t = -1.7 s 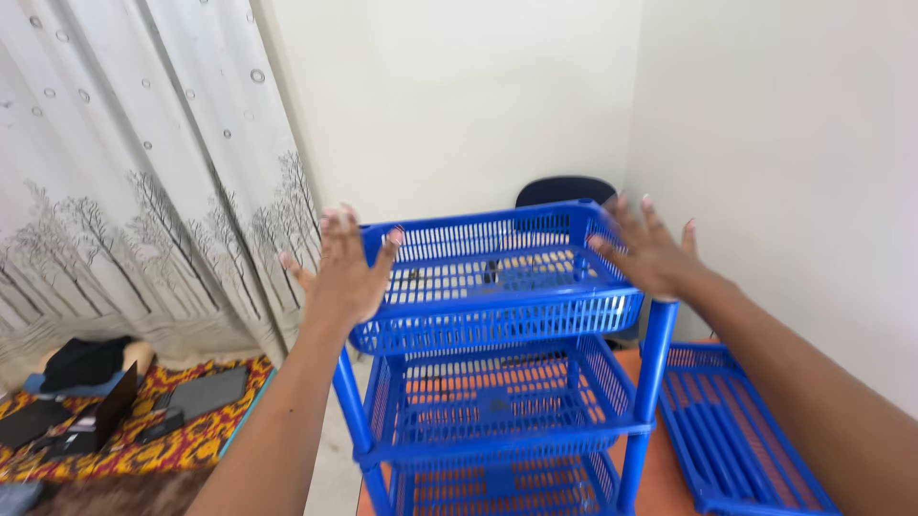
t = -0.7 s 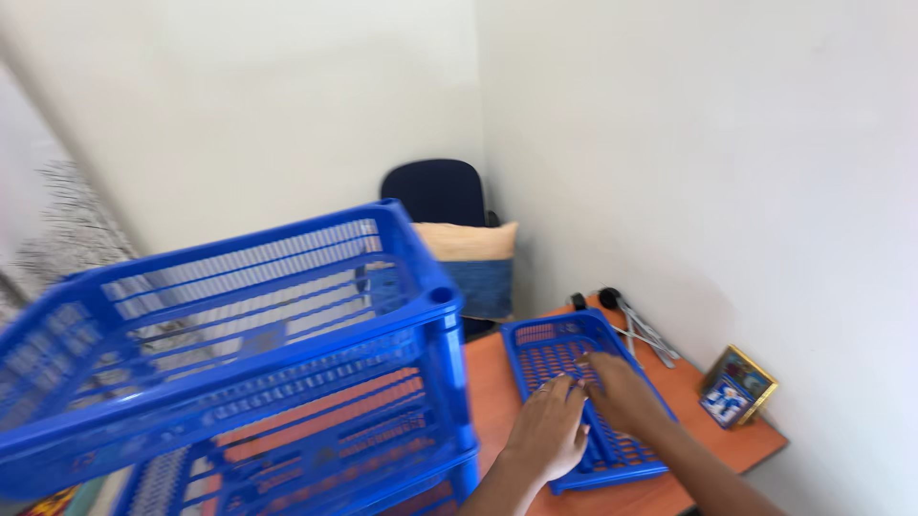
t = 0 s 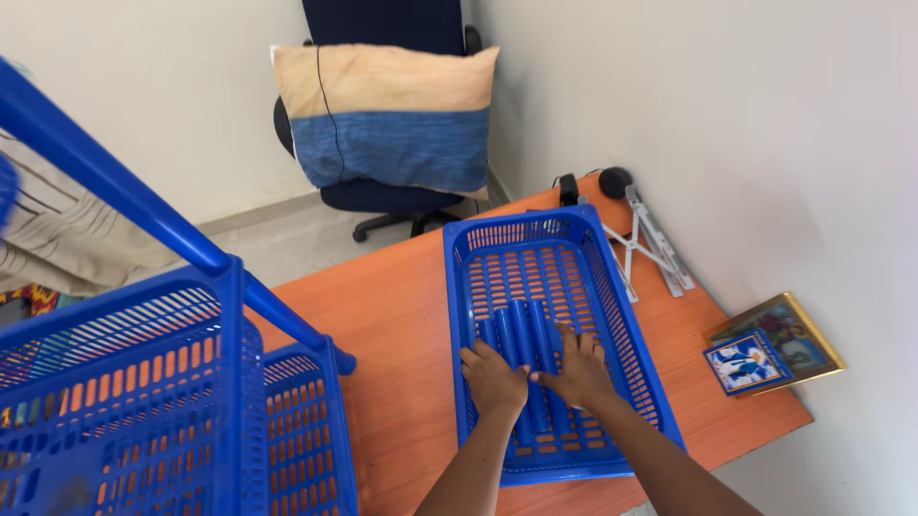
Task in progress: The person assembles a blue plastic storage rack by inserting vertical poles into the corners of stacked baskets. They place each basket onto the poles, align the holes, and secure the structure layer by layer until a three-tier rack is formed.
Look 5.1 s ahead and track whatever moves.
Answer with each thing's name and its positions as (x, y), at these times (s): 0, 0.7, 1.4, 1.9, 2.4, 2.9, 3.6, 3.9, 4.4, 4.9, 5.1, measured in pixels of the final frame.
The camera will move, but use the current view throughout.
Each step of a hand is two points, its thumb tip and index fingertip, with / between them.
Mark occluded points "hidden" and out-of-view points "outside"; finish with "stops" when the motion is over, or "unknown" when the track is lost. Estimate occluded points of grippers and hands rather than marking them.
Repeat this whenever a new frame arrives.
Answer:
blue plastic pole: (549, 365) (545, 367) (629, 335) hidden hidden hidden hidden hidden hidden hidden hidden
blue plastic pole: (529, 358) (529, 361) (595, 319) hidden hidden hidden hidden hidden hidden hidden hidden
blue plastic pole: (511, 351) (513, 362) (571, 329) hidden hidden hidden hidden hidden hidden hidden hidden
blue plastic pole: (489, 341) (498, 360) (545, 330) hidden hidden hidden outside outside outside outside hidden
left hand: (525, 368)/(481, 344) (534, 367)/(497, 371) (617, 335)/(584, 306) unknown
right hand: (534, 381)/(562, 324) (527, 383)/(543, 355) (603, 353)/(590, 311) unknown

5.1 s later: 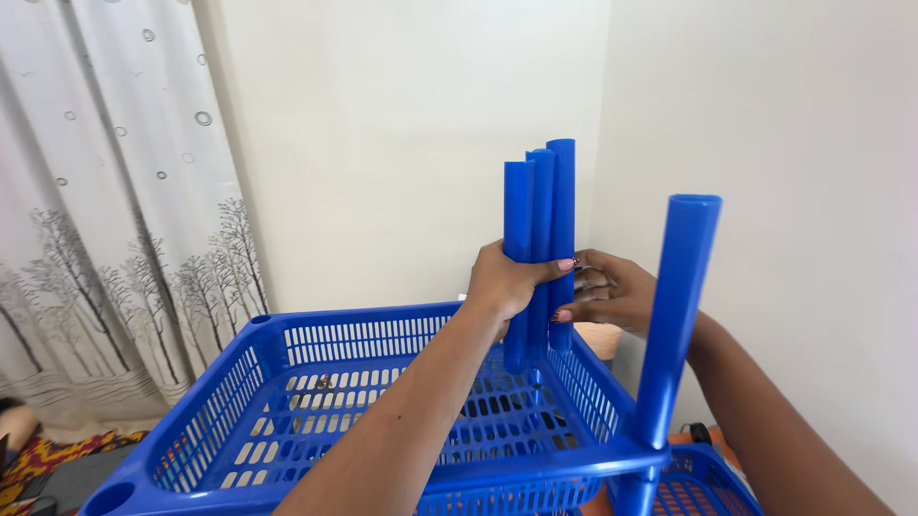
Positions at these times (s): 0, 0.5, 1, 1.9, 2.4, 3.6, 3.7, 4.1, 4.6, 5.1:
blue plastic pole: (562, 241) (580, 200) (577, 211) (574, 210) (570, 213) (597, 316) stops
blue plastic pole: (541, 251) (526, 249) (529, 255) (539, 246) (539, 248) (366, 292) (353, 298) (342, 293) (339, 233) (318, 217)
blue plastic pole: (518, 258) (501, 260) (501, 266) (508, 255) (511, 257) (336, 300) (317, 307) (306, 304) (304, 329) (317, 332)
left hand: (569, 264)/(550, 256) (550, 262)/(531, 252) (551, 261)/(531, 257) (559, 252)/(542, 244) (563, 253)/(547, 244) (395, 293)/(368, 287) (379, 297)/(350, 281) (359, 294)/(343, 281) (348, 324)/(327, 321) (358, 328)/(340, 317)
right hand: (558, 314)/(556, 267) (555, 252)/(560, 228) (555, 254)/(559, 232) (540, 266)/(564, 252) (550, 279)/(550, 262) (471, 238)/(480, 221) (411, 320)/(415, 264) (354, 343)/(364, 276) (322, 263)/(343, 235) (324, 263)/(334, 229)

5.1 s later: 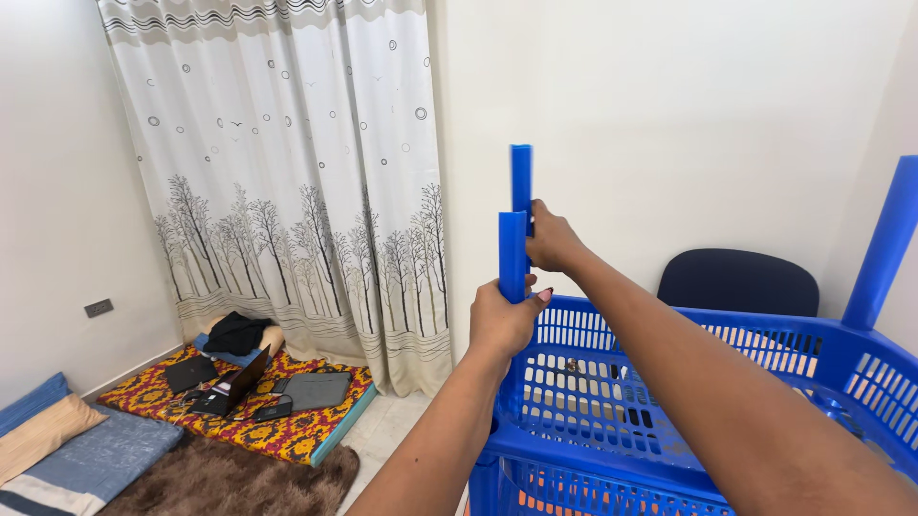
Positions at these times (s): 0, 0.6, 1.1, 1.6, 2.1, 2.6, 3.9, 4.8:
blue plastic pole: (522, 198) (529, 216) (525, 220) (513, 217) stops
blue plastic pole: (512, 291) (507, 283) (499, 283) (488, 278) (477, 270) (476, 272) (481, 285) (472, 283)
left hand: (548, 295)/(531, 283) (546, 283)/(534, 277) (536, 285)/(522, 275) (529, 278)/(510, 269) (518, 247)/(497, 241) (516, 256)/(500, 271) (521, 284)/(516, 290) (510, 298)/(495, 300)
right hand: (518, 238)/(530, 210) (517, 253)/(543, 233) (509, 259)/(538, 236) (525, 283)/(539, 254) (479, 338)/(493, 292) (488, 337)/(501, 291) (480, 371)/(504, 351) (484, 387)/(504, 394)

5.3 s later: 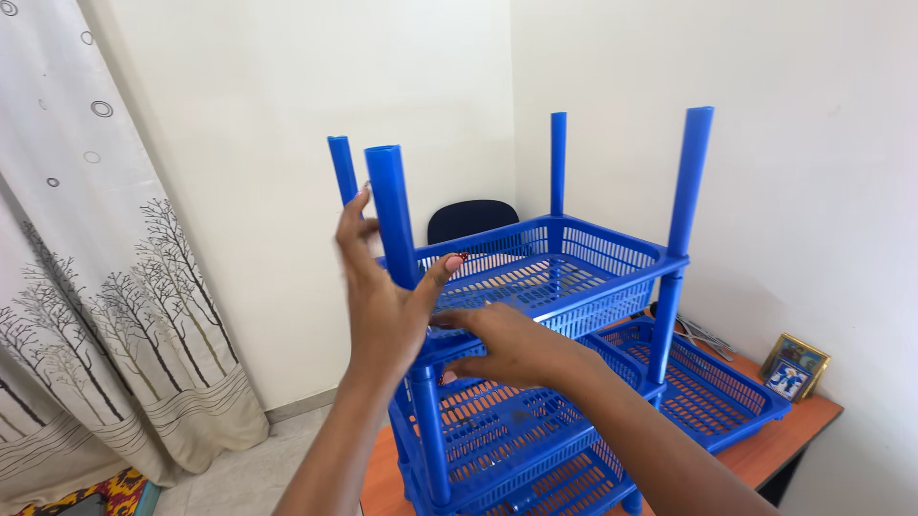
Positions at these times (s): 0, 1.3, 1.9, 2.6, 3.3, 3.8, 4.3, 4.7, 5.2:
blue plastic basket: (696, 387) (696, 387) (696, 387) (677, 365) (713, 348) (883, 296) outside (753, 66) (541, 88)
left hand: (453, 253)/(369, 205) (671, 401)/(673, 354) (644, 442)/(638, 436) (635, 436)/(638, 414) (672, 411)/(673, 386) (829, 340)/(831, 300) outside (852, 108)/(845, 38) (674, 125)/(639, 84)
right hand: (450, 379)/(434, 324) (709, 430)/(695, 373) (651, 480)/(637, 461) (682, 476)/(665, 449) (738, 427)/(729, 418) outside outside outside (791, 84)/(783, 40)

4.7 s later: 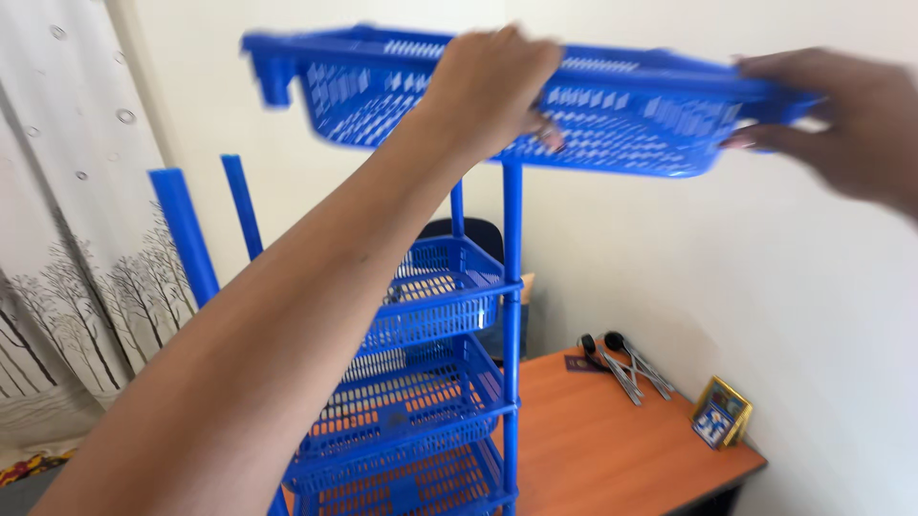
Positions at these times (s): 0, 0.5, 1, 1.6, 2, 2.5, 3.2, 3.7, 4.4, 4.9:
blue plastic basket: (524, 107) (354, 117) (341, 138) (360, 150) (349, 125) (351, 147) (362, 143) (272, 123) (237, 123) (247, 131)
left hand: (557, 144)/(538, 88) (429, 150)/(398, 117) (420, 156)/(405, 127) (418, 151)/(415, 136) (425, 131)/(426, 118) (414, 151)/(415, 139) (420, 157)/(403, 114) (203, 125)/(215, 74) (220, 141)/(222, 64) (206, 184)/(235, 213)
right hand: (739, 150)/(742, 85) (558, 123)/(550, 87) (534, 143)/(526, 109) (536, 143)/(533, 116) (537, 157)/(532, 117) (530, 179)/(538, 119) (539, 188)/(530, 120) (288, 172)/(293, 66) (275, 188)/(266, 77) (278, 193)/(267, 92)

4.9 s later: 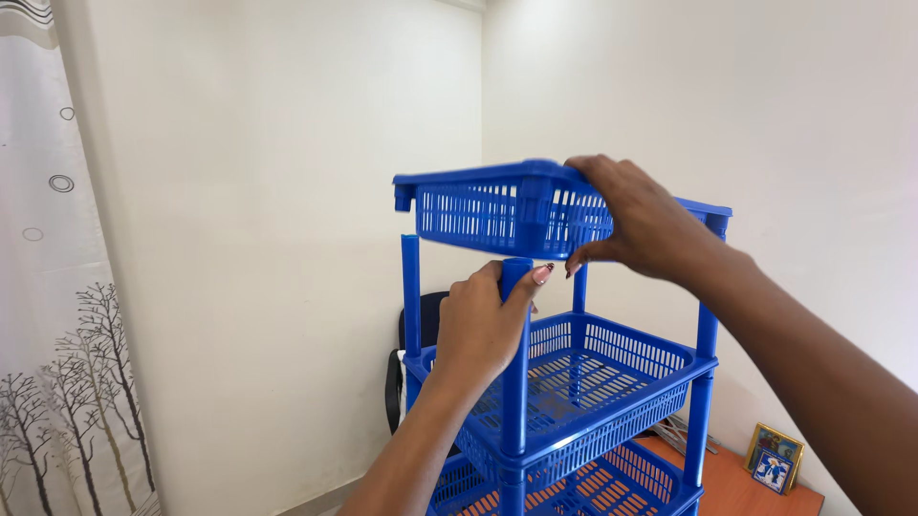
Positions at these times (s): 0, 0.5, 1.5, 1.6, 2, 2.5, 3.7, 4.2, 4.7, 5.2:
blue plastic pole: (516, 355) (535, 349) stops
blue plastic basket: (552, 208) (545, 231) (526, 233) (529, 232) (515, 237) (489, 237) (509, 250) (478, 242) (455, 235) (510, 230)
left hand: (548, 266)/(526, 295) (553, 242)/(534, 305) (548, 197)/(539, 270) (546, 207)/(551, 279) (391, 193)/(411, 231) (399, 222)/(433, 265) (397, 202)/(455, 267) (419, 204)/(457, 255) (538, 255)/(526, 213) (581, 238)/(547, 213)
right hand: (570, 272)/(570, 170) (571, 301)/(570, 207) (527, 266)/(550, 213) (527, 268)/(550, 214) (469, 269)/(464, 197) (412, 236)/(413, 190) (429, 264)/(421, 207) (401, 249)/(408, 177) (515, 266)/(530, 189) (536, 247)/(557, 199)

